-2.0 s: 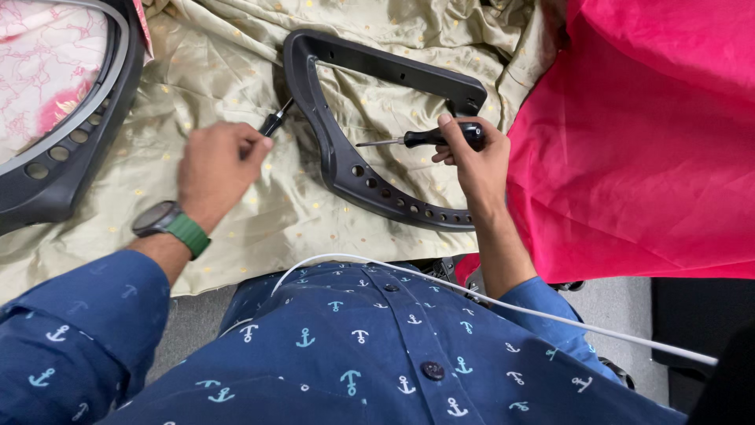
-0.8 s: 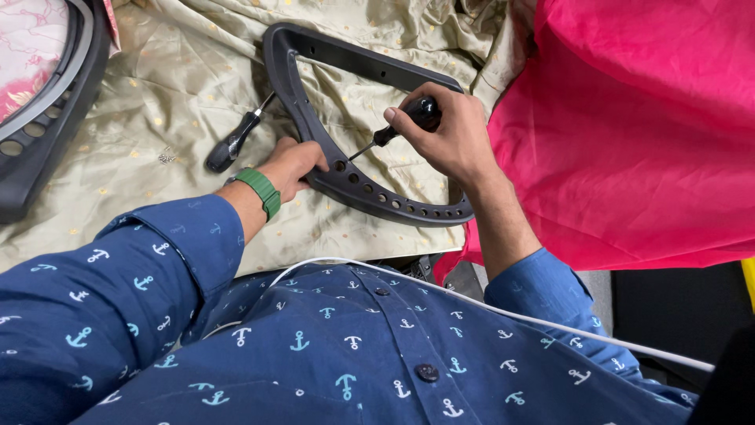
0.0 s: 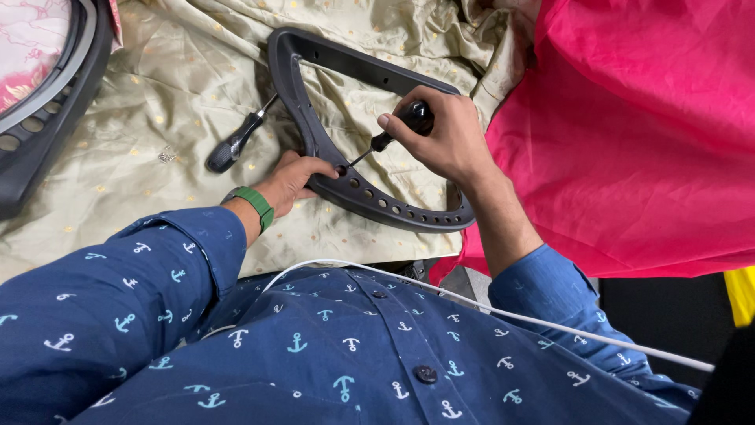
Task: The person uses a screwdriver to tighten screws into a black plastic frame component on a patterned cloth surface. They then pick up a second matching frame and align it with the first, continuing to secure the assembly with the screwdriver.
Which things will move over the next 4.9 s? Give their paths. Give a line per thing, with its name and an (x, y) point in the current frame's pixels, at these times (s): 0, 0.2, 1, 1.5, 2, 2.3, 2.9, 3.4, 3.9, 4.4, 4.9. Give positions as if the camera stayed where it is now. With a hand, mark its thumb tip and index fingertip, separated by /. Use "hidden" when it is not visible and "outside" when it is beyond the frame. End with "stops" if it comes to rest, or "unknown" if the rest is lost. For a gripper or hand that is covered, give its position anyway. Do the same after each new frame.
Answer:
black plastic armrest frame: (332, 159) (331, 157) (329, 157) (329, 153) (330, 154) (329, 152) (326, 152) (324, 151) (325, 154) (316, 113) (292, 81)
black-handled screwdriver: (387, 137) (385, 138) (368, 132) (373, 132) (370, 131) (374, 134) (372, 143) (370, 134) (393, 136) (414, 129) (385, 147)
left hand: (332, 170)/(335, 171) (332, 169)/(338, 172) (329, 172)/(334, 172) (330, 173)/(334, 170) (330, 171)/(336, 171) (332, 163)/(332, 165) (326, 168)/(330, 167) (324, 166)/(326, 165) (327, 167)/(328, 166) (313, 120)/(308, 116) (290, 63)/(265, 66)
right hand: (382, 123)/(404, 116) (379, 122)/(398, 115) (369, 140)/(378, 114) (372, 139)/(388, 123) (356, 128)/(396, 138) (381, 138)/(374, 115) (384, 149)/(375, 142) (384, 137)/(371, 131) (407, 140)/(397, 123) (421, 141)/(423, 124) (393, 157)/(396, 144)

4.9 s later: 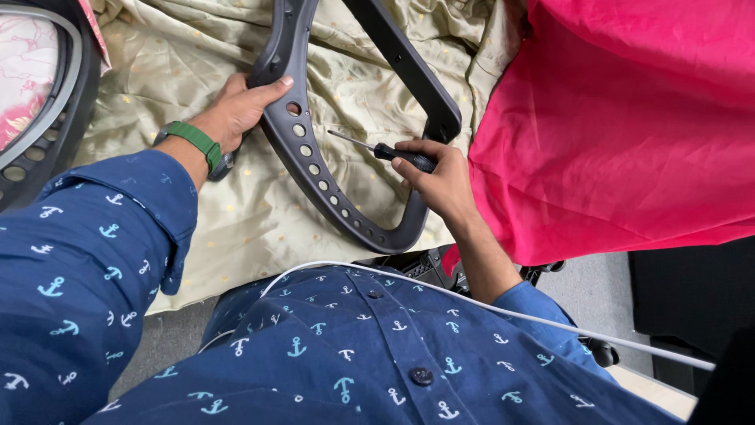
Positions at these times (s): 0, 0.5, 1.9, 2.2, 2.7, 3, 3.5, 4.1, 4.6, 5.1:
black plastic armrest frame: (293, 94) (302, 88) (303, 90) (320, 85) (327, 85) (337, 80) (341, 66) stops
black-handled screwdriver: (388, 153) (387, 165) (384, 147) (385, 147) (380, 149) (383, 153) (409, 150) (389, 142) (388, 149) (384, 157)
left hand: (288, 78)/(265, 82) (297, 72)/(283, 79) (180, 162)/(168, 156) (184, 162)/(168, 155) (203, 148)/(179, 143) (235, 142)/(220, 142) (339, 156)/(328, 162) (356, 149)/(353, 159) (357, 160)/(357, 173) (347, 169)/(342, 177)
right hand: (397, 163)/(399, 149) (394, 174)/(396, 161) (411, 142)/(401, 156) (412, 142)/(401, 159) (404, 144)/(396, 160) (408, 150)/(399, 164) (413, 171)/(405, 162) (366, 163)/(364, 156) (364, 169)/(365, 168) (369, 173)/(371, 179)

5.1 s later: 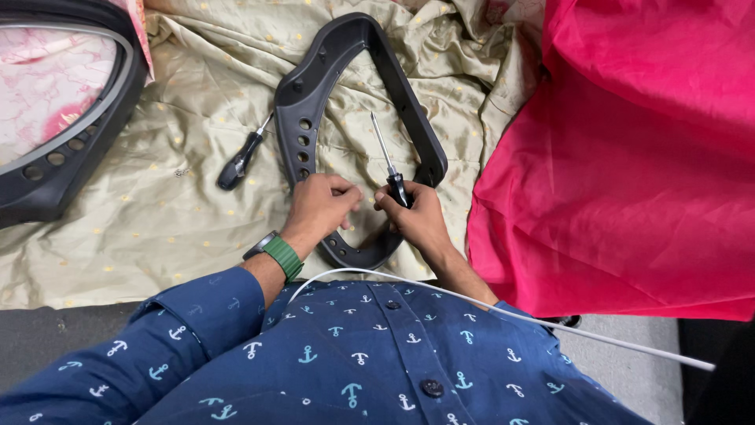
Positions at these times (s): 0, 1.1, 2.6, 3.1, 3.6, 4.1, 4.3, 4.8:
black plastic armrest frame: (304, 111) (313, 114) (375, 109) (379, 107) (378, 114) (374, 94) stops
black-handled screwdriver: (394, 181) (376, 207) (376, 214) (373, 214) (375, 202) (373, 194) (368, 198) (363, 202)
left hand: (357, 190)/(353, 197) (338, 189)/(330, 207) (339, 155)/(332, 170) (335, 161)/(324, 183) (340, 242)/(329, 214) (316, 199)/(306, 180) (314, 188)/(297, 175) (311, 177)/(291, 196)
right hand: (378, 196)/(380, 201) (377, 225)/(379, 223) (367, 227)/(367, 238) (365, 226)/(367, 234) (363, 210)/(361, 220) (363, 203)/(362, 211) (357, 208)/(352, 216) (356, 214)/(365, 216)

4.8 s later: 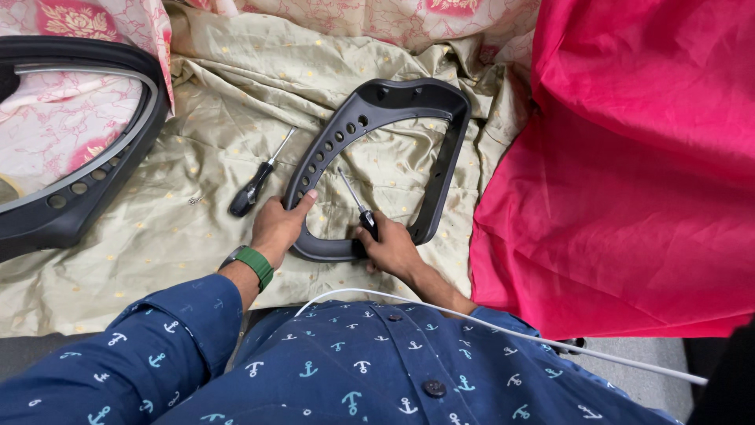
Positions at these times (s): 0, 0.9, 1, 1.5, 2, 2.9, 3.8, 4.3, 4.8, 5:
black plastic armrest frame: (373, 114) (403, 139) (402, 139) (402, 136) (402, 135) (409, 135) stops
black-handled screwdriver: (366, 217) (363, 226) (361, 226) (370, 205) (347, 199) (317, 197) (323, 198) stops
left hand: (316, 194)/(296, 213) (321, 191)/(312, 210) (322, 192)/(313, 208) (296, 183)/(305, 195) (302, 223)/(302, 200) (300, 212)/(308, 203) (304, 214)/(311, 209) (306, 213)/(311, 210) (310, 215)/(312, 213) (311, 216)/(313, 215)
right hand: (359, 229)/(367, 231) (356, 238)/(365, 240) (355, 238)/(363, 241) (357, 213)/(360, 219) (336, 215)/(340, 217) (312, 219)/(320, 220) (317, 219)/(324, 219) stops

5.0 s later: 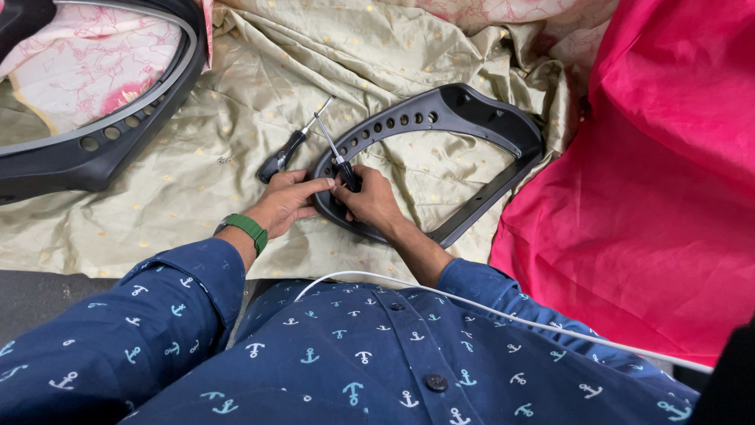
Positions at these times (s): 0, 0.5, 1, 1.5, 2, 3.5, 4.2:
black-handled screwdriver: (343, 168) (350, 168) (343, 167) (346, 167) (348, 171) (393, 173) (415, 161)
right hand: (334, 187)/(342, 188) (339, 188)/(342, 185) (332, 187)/(338, 188) (333, 186)/(339, 187) (336, 189)/(341, 188) (399, 184)/(408, 160) (410, 161)/(437, 140)

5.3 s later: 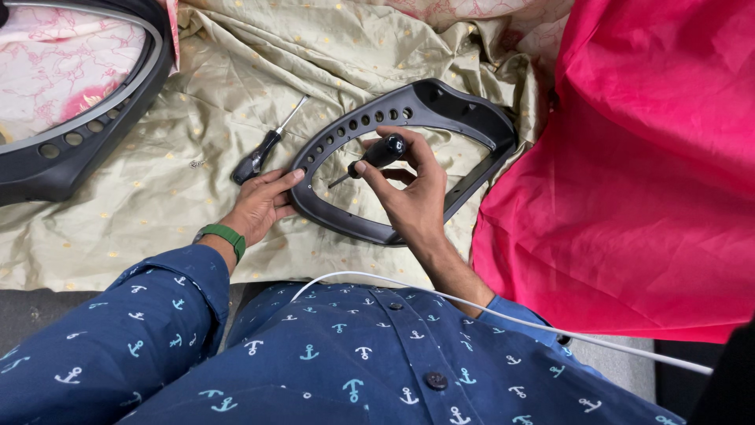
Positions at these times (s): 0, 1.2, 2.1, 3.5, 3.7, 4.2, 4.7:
black-handled screwdriver: (369, 159) (372, 155) (346, 158) (315, 162) (325, 174) (327, 163) (322, 162)
right hand: (359, 167)/(379, 131) (365, 158)/(402, 97) (338, 167)/(355, 115) (325, 172)/(305, 128) (316, 188)/(310, 151) (323, 178)/(312, 130) (331, 173)/(315, 130)

